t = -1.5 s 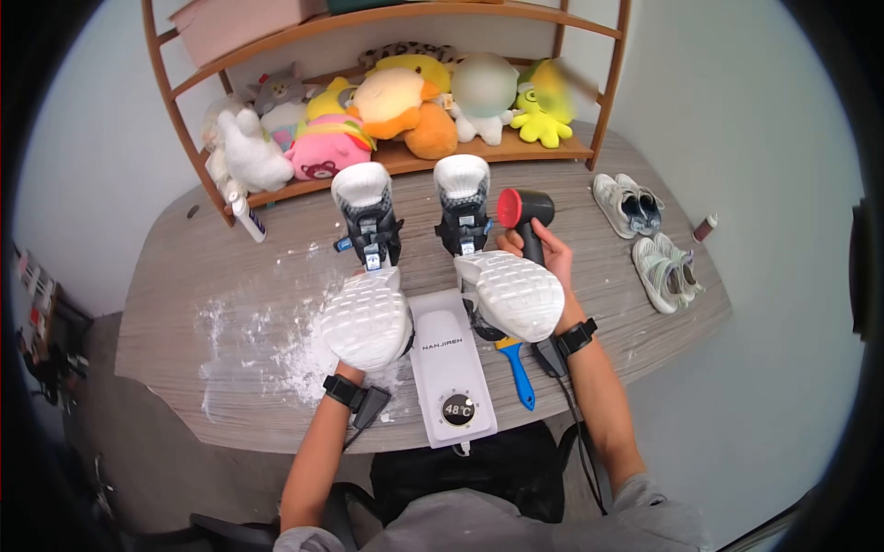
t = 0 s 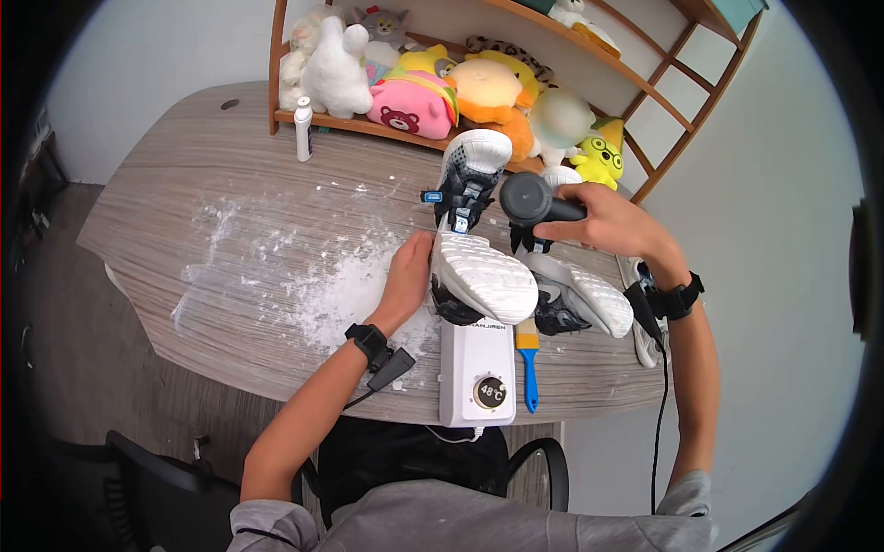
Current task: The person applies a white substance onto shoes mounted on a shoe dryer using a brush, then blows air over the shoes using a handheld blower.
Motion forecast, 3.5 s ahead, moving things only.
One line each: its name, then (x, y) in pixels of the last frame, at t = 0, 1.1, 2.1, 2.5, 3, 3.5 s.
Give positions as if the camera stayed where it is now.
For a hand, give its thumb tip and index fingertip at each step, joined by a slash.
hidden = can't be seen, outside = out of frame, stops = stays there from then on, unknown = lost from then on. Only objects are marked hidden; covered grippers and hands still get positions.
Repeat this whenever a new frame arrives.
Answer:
black handheld blower with red nozzle: (533, 201) (555, 173) (491, 212) (452, 136) (395, 183) (476, 141)
right hand: (544, 233)/(565, 225) (560, 208)/(547, 195) (511, 242)/(502, 213) (469, 172)/(511, 174) (414, 203)/(465, 189) (502, 173)/(507, 152)

